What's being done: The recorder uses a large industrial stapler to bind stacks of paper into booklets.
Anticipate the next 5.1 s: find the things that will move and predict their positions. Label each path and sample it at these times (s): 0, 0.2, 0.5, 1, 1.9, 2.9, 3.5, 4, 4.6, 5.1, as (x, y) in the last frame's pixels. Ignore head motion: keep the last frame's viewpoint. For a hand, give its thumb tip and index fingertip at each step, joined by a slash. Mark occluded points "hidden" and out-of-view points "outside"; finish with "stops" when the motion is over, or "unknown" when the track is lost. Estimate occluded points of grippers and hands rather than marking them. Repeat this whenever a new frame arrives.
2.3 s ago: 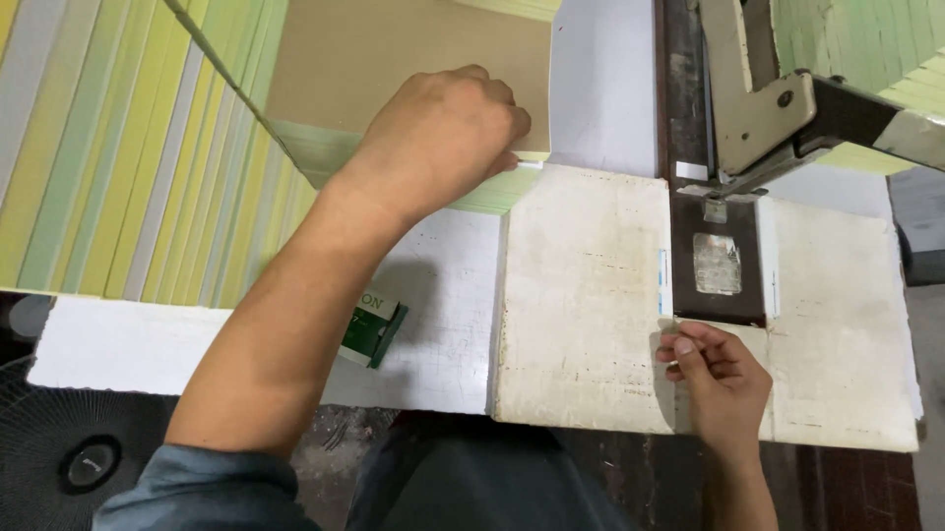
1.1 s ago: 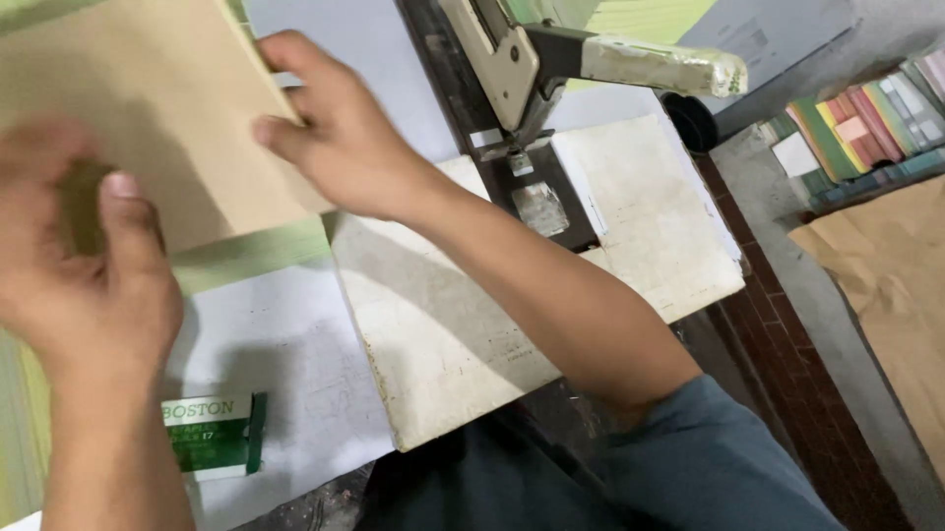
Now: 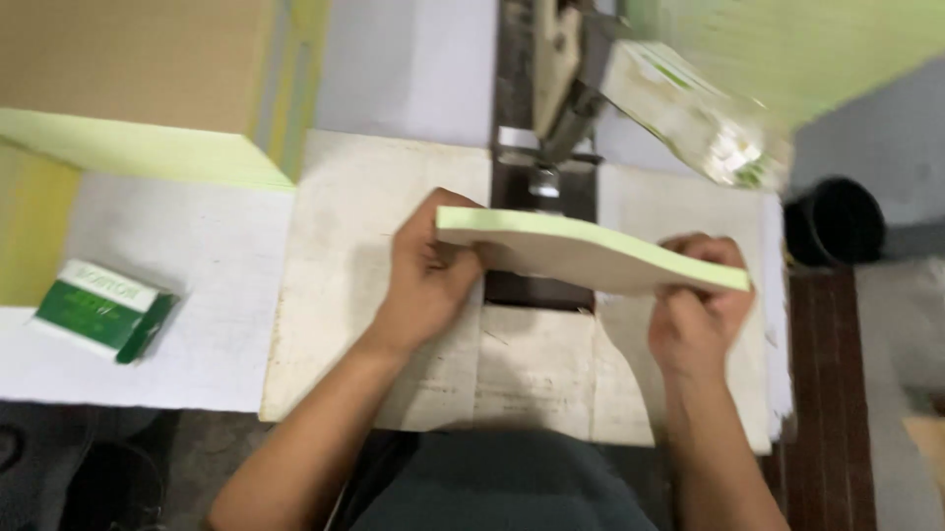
brown-covered paper booklet: (591, 255) (593, 254) (588, 269) (602, 271) (600, 274) (554, 291) (563, 276) (561, 279) (556, 270) (553, 270)
left hand: (475, 255)/(486, 225) (475, 258)/(485, 233) (457, 270)/(439, 205) (459, 270)/(442, 210) (446, 267)/(441, 238) (523, 199)/(531, 186) (582, 269)/(584, 219) (578, 258)/(584, 213) stops
right hand: (674, 294)/(686, 266) (678, 293)/(688, 278) (667, 293)/(708, 253) (686, 297)/(716, 254) (682, 301)/(694, 287) (585, 400)/(583, 403) (579, 392)/(578, 393) (582, 395)/(578, 389) (605, 419)/(573, 393) (649, 349)/(652, 341)

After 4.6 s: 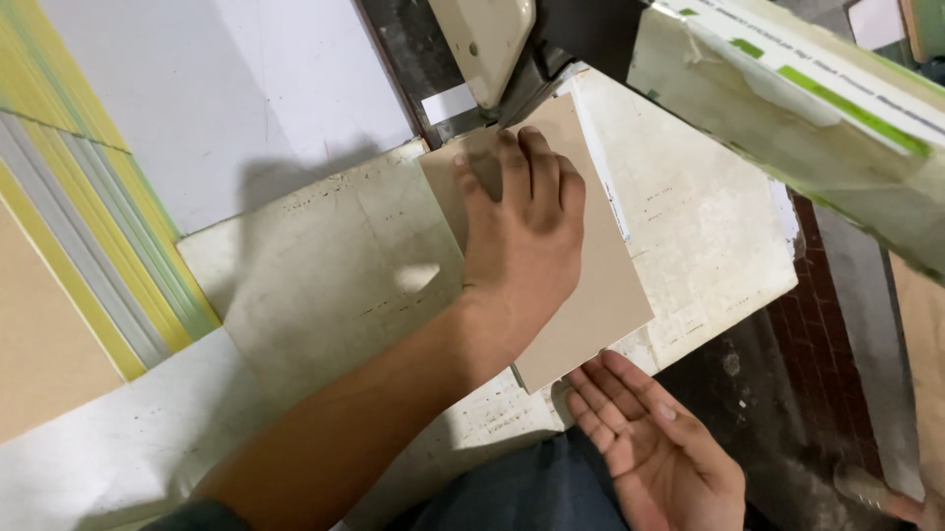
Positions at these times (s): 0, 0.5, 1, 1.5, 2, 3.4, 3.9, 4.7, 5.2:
brown-covered paper booklet: (537, 243) (538, 250) (557, 256) (581, 253) (568, 235) (601, 227) (611, 224) (615, 242) (567, 238)
industrial stapler lever with wrapped handle: (797, 118) (797, 118) (797, 118) (797, 118) (762, 211) (941, 145) (941, 145) (769, 196) (612, 249)
left hand: (560, 218)/(546, 155) (565, 229)/(557, 163) (577, 235)/(572, 169) (589, 228)/(572, 160) (587, 229)/(555, 151) (535, 228)/(521, 232) (548, 229)/(531, 231) (613, 375)/(609, 319) (614, 379)/(620, 331)
right hand: (665, 397)/(606, 360) (674, 291)/(670, 275) (598, 166)/(590, 136) (802, 33)/(765, 5) (682, 194)/(709, 163) (652, 185)/(649, 142) (664, 179)/(660, 142) (708, 203)/(716, 192) (576, 259)/(596, 247)

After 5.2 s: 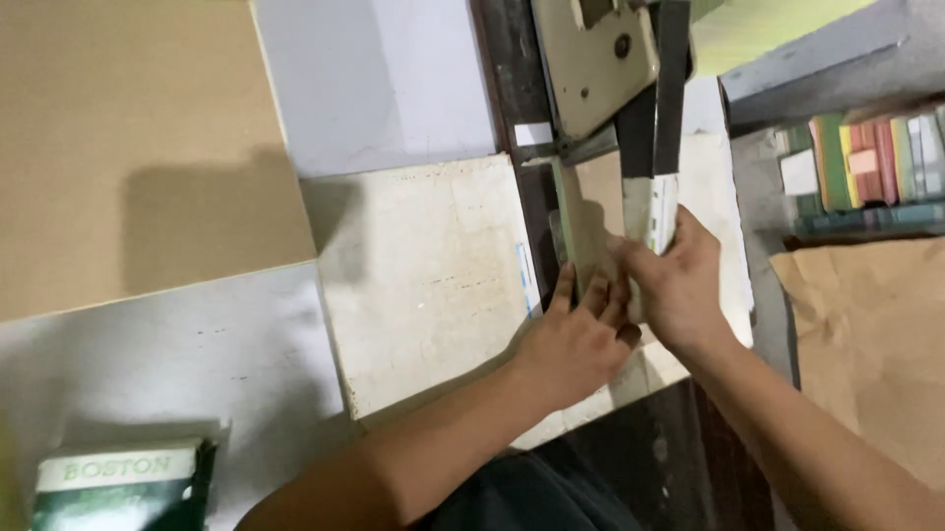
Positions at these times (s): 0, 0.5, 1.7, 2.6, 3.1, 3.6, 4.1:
brown-covered paper booklet: (601, 243) (636, 248) (576, 258) (562, 253) (570, 282) (795, 235) outside
industrial stapler lever with wrapped handle: (651, 236) (786, 144) (786, 144) (686, 220) (856, 134) stops
left hand: (624, 350)/(629, 317) (620, 362)/(626, 300) (594, 370)/(589, 314) (588, 357)/(583, 310) (558, 212)/(552, 171) outside outside
right hand: (627, 240)/(639, 236) (736, 192)/(713, 178) (671, 201)/(659, 176) (646, 222)/(652, 218) (681, 255)/(659, 228) (706, 261)/(688, 232) outside

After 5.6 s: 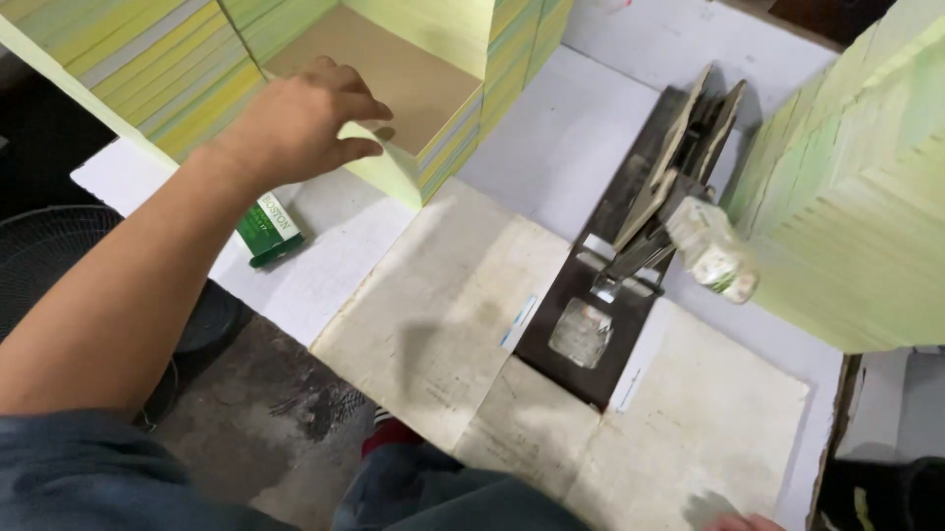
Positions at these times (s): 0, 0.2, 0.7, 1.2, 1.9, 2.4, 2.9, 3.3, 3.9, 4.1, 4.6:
brown-covered paper booklet: (381, 81) (356, 79) (366, 92) (356, 92) (360, 82) (351, 73) (351, 65) (387, 89) (619, 340) (604, 356) (603, 369)
left hand: (373, 152)/(383, 119) (374, 169)/(387, 138) (382, 163)/(395, 144) (378, 164)/(388, 146) (358, 125)/(412, 105) (367, 114)/(397, 85) (371, 133)/(382, 45) (349, 83)/(345, 42) (528, 280)/(536, 267) (516, 308)/(526, 287) (502, 315)/(511, 264)
right hand: (727, 507)/(729, 493) (629, 497)/(635, 479) (570, 427)/(580, 415) (563, 411)/(577, 406) (400, 192)/(436, 143) (417, 201)/(435, 138) (459, 69)/(445, 84) (435, 92)/(447, 72) (679, 413)/(711, 396) (667, 416)/(687, 397) (661, 418)/(695, 397)

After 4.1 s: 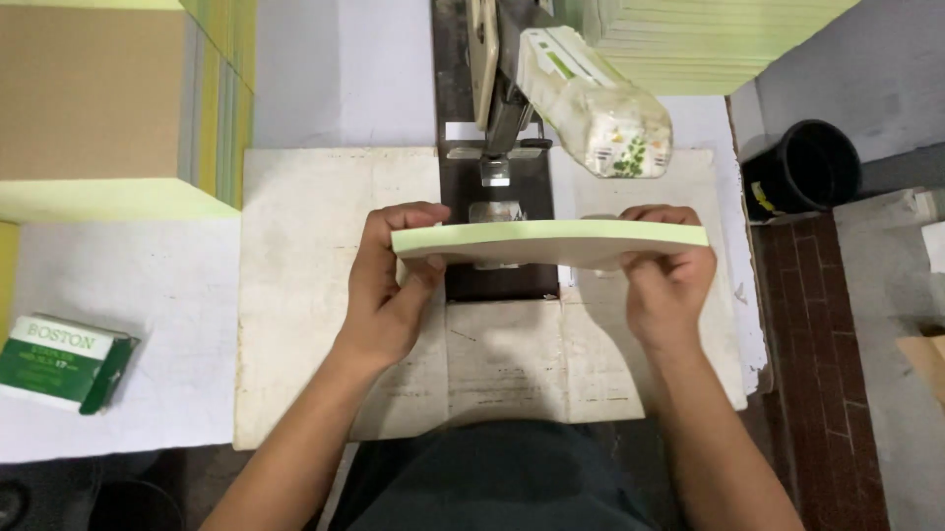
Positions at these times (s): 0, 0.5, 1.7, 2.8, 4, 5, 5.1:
brown-covered paper booklet: (549, 243) (560, 261) (568, 259) (525, 309) (506, 253) stops
left hand: (433, 253)/(431, 225) (425, 272)/(396, 209) (422, 274)/(410, 244) (480, 188)/(479, 183) (516, 226)/(506, 182) (513, 236)/(515, 188) (514, 236)/(508, 186)
right hand: (630, 258)/(641, 232) (630, 268)/(652, 230) (662, 271)/(674, 245) (571, 405)/(567, 403) (559, 370)/(539, 358) (558, 192)/(549, 166) (554, 197)/(546, 165)

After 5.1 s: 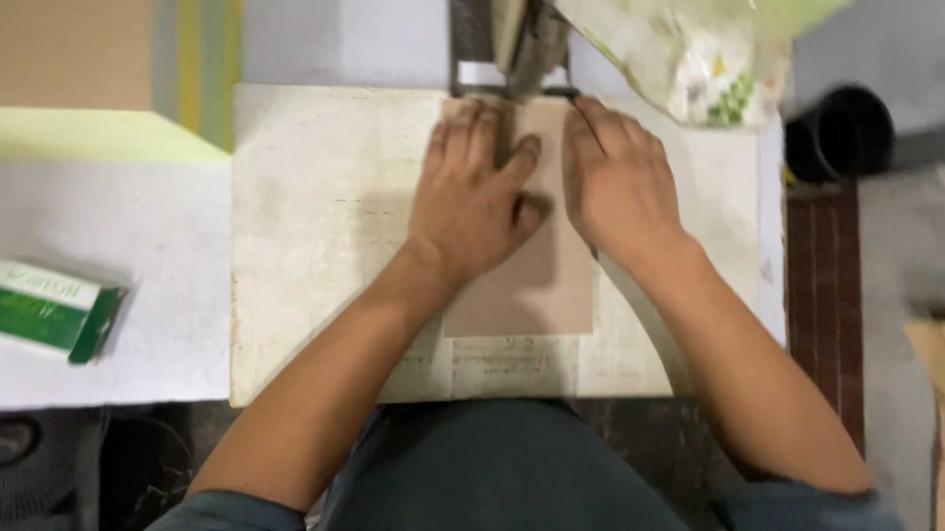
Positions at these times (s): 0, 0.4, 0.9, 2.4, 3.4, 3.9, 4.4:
brown-covered paper booklet: (518, 218) (516, 222) (509, 219) (470, 199) stops
industrial stapler lever with wrapped handle: (679, 52) (679, 52) hidden outside hidden hidden hidden
green and white Boston staple box: (56, 313) (56, 313) (56, 313) (56, 313) (106, 330) (147, 280) (149, 298)
left hand: (528, 197)/(525, 136) (526, 205)/(524, 133) (529, 196)/(514, 124) (487, 172)/(475, 118) (9, 420)/outside (97, 317)/outside (107, 325)/outside

